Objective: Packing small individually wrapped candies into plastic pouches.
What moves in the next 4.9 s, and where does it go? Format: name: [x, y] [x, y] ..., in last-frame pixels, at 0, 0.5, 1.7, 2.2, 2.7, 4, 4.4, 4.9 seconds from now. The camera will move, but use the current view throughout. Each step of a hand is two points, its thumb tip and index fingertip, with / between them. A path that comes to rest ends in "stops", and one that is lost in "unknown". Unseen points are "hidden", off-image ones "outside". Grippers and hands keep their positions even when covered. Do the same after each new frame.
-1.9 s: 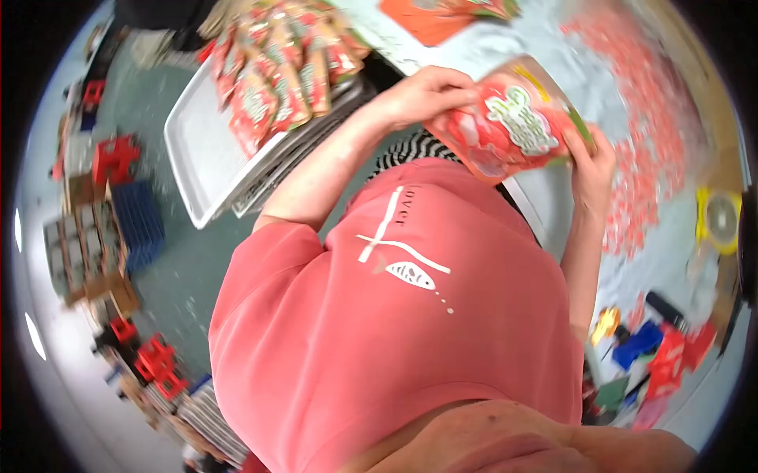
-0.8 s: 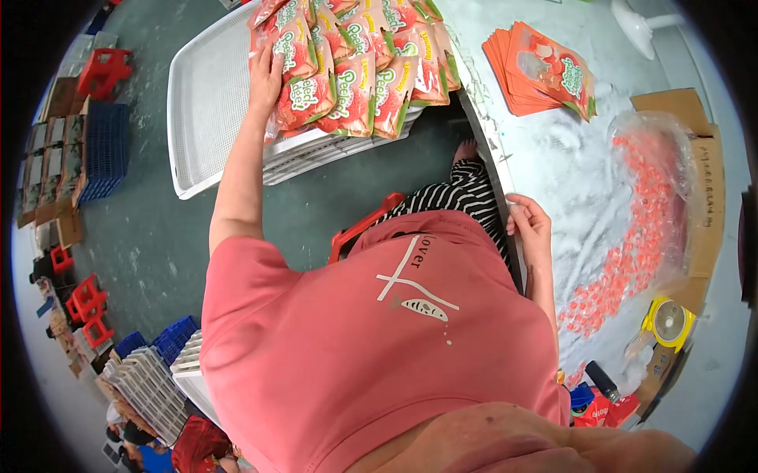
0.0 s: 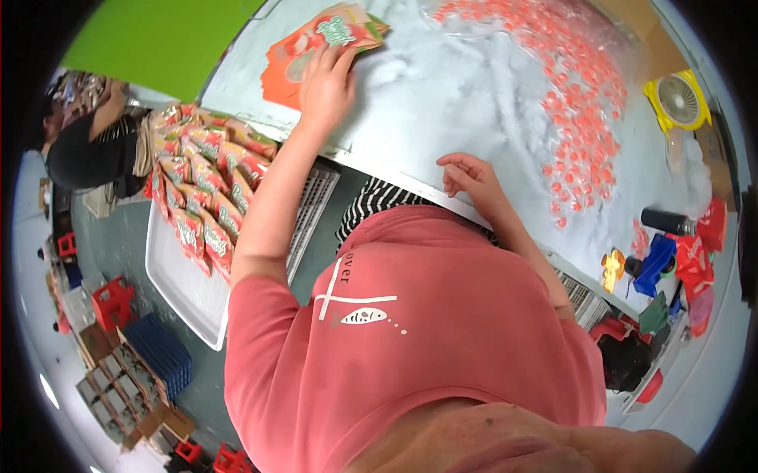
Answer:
orange peach-print pouch: [326, 38] [354, 74] [384, 127] [251, 168] [337, 125] [398, 147] [426, 127] [434, 116]
orange peach-print pouch: hidden hidden [423, 113] [332, 37] [324, 42] stops
left hand: [352, 70]/[353, 49] [380, 86]/[387, 69] [413, 119]/[405, 126] [219, 176]/[224, 172] [381, 130]/[383, 127] [438, 158]/[437, 169] [452, 166]/[445, 170] [466, 156]/[458, 159]
right hand: [450, 167]/[439, 166] [466, 163]/[454, 162] [439, 133]/[435, 135] [381, 17]/[375, 23] [405, 153]/[404, 139] [442, 176]/[445, 152] [455, 180]/[454, 176] [482, 169]/[481, 160]

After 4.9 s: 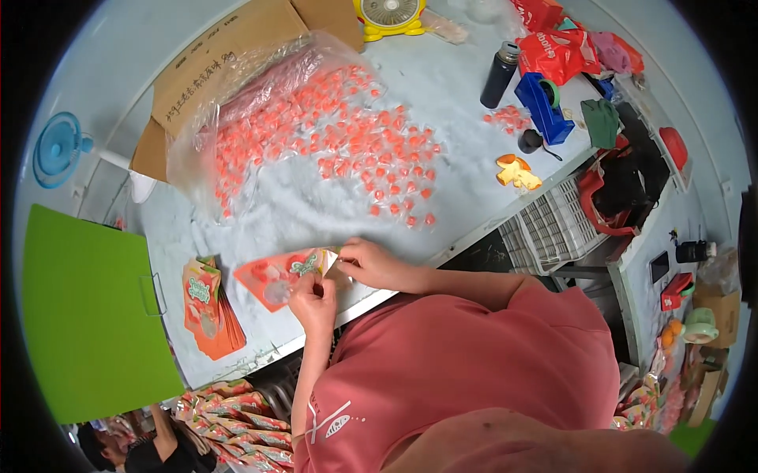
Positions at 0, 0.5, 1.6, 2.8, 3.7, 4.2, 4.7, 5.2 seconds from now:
orange peach-print pouch: [288, 276] [299, 283] [291, 287] [332, 294] [355, 306] [319, 323] [320, 338] [316, 340]
handful of wrapped pink candies: hidden hidden hidden hidden hidden [335, 221] [304, 239] [304, 239]
left hand: [322, 279]/[321, 286] [327, 274]/[327, 283] [342, 276]/[340, 282] [370, 295]/[348, 262] [363, 304]/[347, 289] [304, 320]/[302, 315] [306, 336]/[304, 332] [298, 346]/[296, 344]
right hand: [343, 269]/[338, 263] [342, 277]/[331, 264] [341, 269]/[330, 274] [350, 307]/[332, 292] [361, 292]/[356, 299] [352, 242]/[336, 222] [375, 230]/[366, 224] [377, 227]/[365, 221]

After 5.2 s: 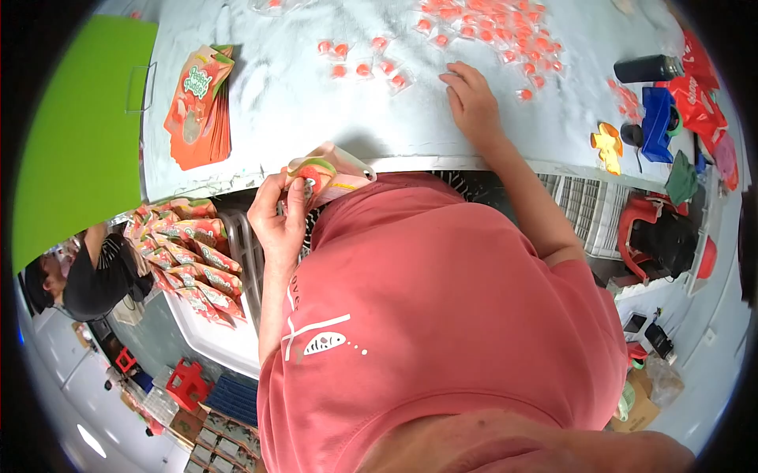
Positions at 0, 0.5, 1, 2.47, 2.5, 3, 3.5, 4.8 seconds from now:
orange peach-print pouch: [322, 180] [333, 182] [332, 184] [299, 204] [299, 205] [306, 193] [312, 189] [323, 191]
handful of wrapped pink candies: [360, 61] [354, 58] [344, 56] [320, 102] stops
left hand: [296, 180]/[295, 176] [311, 179]/[308, 175] [310, 181]/[306, 177] [276, 211]/[274, 207] [276, 213]/[273, 208] [278, 200]/[276, 195] [286, 192]/[285, 188] [299, 193]/[296, 188]
right hand: [449, 91]/[441, 78] [384, 70]/[376, 50] [346, 68]/[339, 41] [321, 74]/[308, 51] [325, 67]/[311, 46] [403, 101]/[387, 84] [445, 71]/[443, 49] [418, 69]/[409, 49]

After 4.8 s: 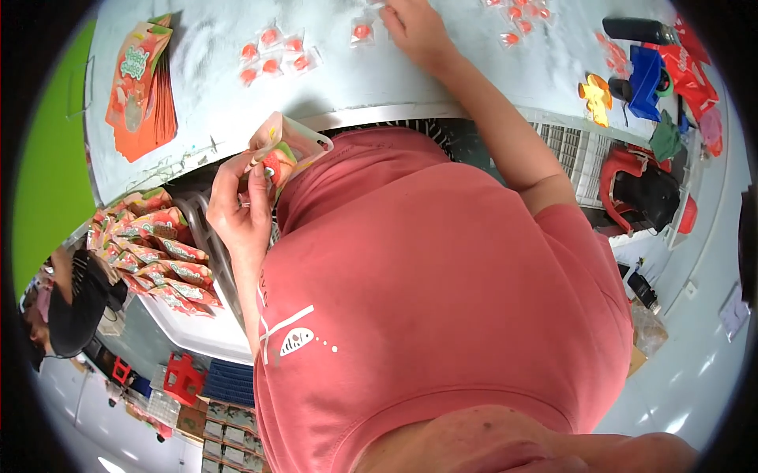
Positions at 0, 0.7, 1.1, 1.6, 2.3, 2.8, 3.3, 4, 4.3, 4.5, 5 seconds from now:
orange peach-print pouch: [284, 156] [290, 150] [295, 158] [303, 158] [299, 159] [301, 160] [300, 160] [304, 163] [298, 165] [299, 161] [289, 166]
handful of wrapped pink candies: [274, 56] [274, 56] [274, 56] [274, 51] [278, 50] [259, 55] [258, 52] [260, 58] [260, 58] [255, 56] [243, 50]
left hand: [257, 163]/[253, 158] [264, 159]/[262, 154] [271, 164]/[269, 154] [283, 164]/[282, 153] [282, 164]/[280, 153] [285, 165]/[282, 154] [285, 165]/[282, 154] [287, 166]/[285, 156] [280, 169]/[278, 158] [282, 166]/[279, 155] [269, 177]/[267, 164]
right hand: [386, 12]/outside [405, 34]/[402, 12] [355, 27]/[351, 1] [281, 6]/outside [316, 28]/[304, 17] [270, 54]/[255, 45] [290, 50]/[276, 38] [326, 64]/[321, 22] [341, 39]/[342, 2] [303, 71]/[295, 23] [237, 63]/[230, 18]

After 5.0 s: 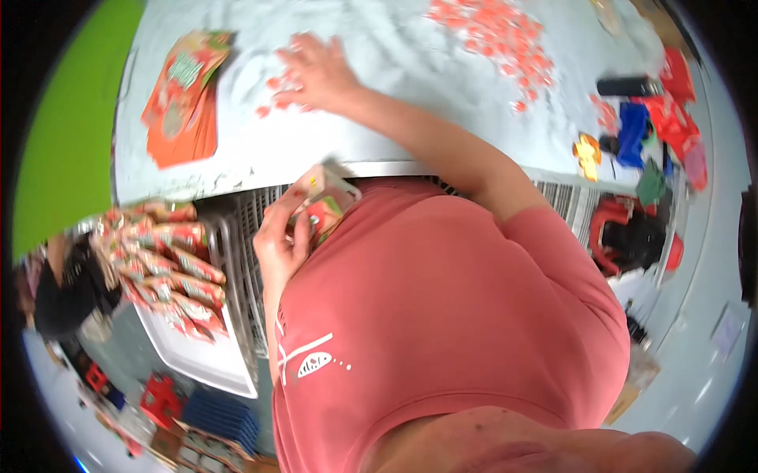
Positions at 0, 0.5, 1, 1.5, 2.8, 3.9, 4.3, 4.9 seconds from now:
orange peach-print pouch: [321, 207] [324, 206] [333, 200] [329, 201] [329, 205] [336, 204] [328, 206] [342, 149]
handful of wrapped pink candies: hidden hidden [445, 72] [445, 81] [445, 81] [405, 112] [400, 98] [412, 59]
left hand: [301, 215]/[301, 202] [305, 211]/[306, 197] [316, 197]/[312, 188] [311, 204]/[310, 192] [310, 208]/[310, 194] [315, 207]/[317, 196] [309, 207]/[310, 196] [324, 140]/[322, 123]
right hand: [277, 101]/[277, 55] [415, 31]/[420, 6] [453, 88]/[453, 63] [486, 103]/[487, 82] [508, 99]/[505, 82] [395, 139]/[409, 84] [387, 119]/[380, 99] [430, 6]/[409, 27]

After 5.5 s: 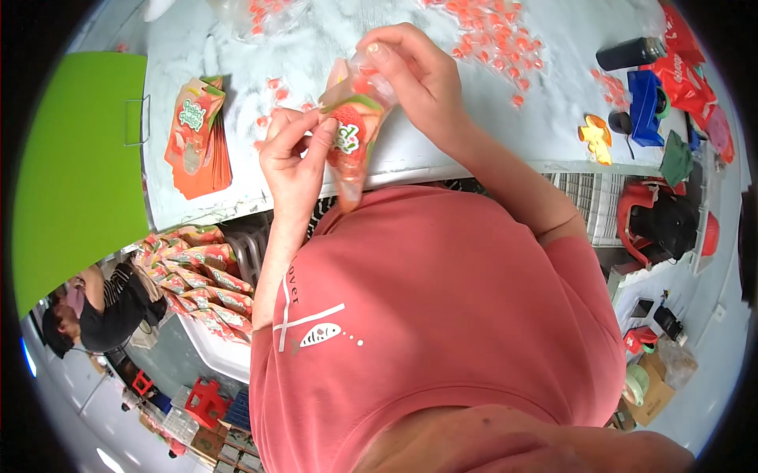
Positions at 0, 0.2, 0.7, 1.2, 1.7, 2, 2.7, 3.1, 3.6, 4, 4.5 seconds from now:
orange peach-print pouch: [352, 134] [350, 138] [354, 134] [353, 117] [223, 213] [233, 230] [234, 221] [258, 184] [286, 131] [295, 128] [305, 125]
handful of wrapped pink candies: [275, 106] [275, 106] [275, 106] [275, 106] [275, 106] [281, 128] [282, 123] [282, 74] [284, 70] [296, 79] [296, 70]
handful of wrapped pink candies: [371, 79] [382, 90] hidden hidden hidden hidden hidden hidden hidden hidden hidden
left hand: [333, 126]/[327, 112] [336, 127]/[330, 112] [341, 125]/[337, 109] [330, 123]/[326, 109] [213, 231]/[203, 226] [223, 246]/[214, 241] [231, 238]/[218, 232] [244, 189]/[234, 180] [268, 129]/[262, 116] [278, 120]/[271, 104] [288, 121]/[284, 109]
right hand: [376, 49]/[362, 48] [365, 76]/[359, 68] [351, 78]/[321, 61] [389, 80]/[372, 58] [316, 135]/[290, 101] [280, 142]/[255, 104] [281, 128]/[279, 122] [260, 41]/[261, 53] [241, 48]/[250, 59] [253, 57]/[268, 71] [265, 45]/[274, 50]

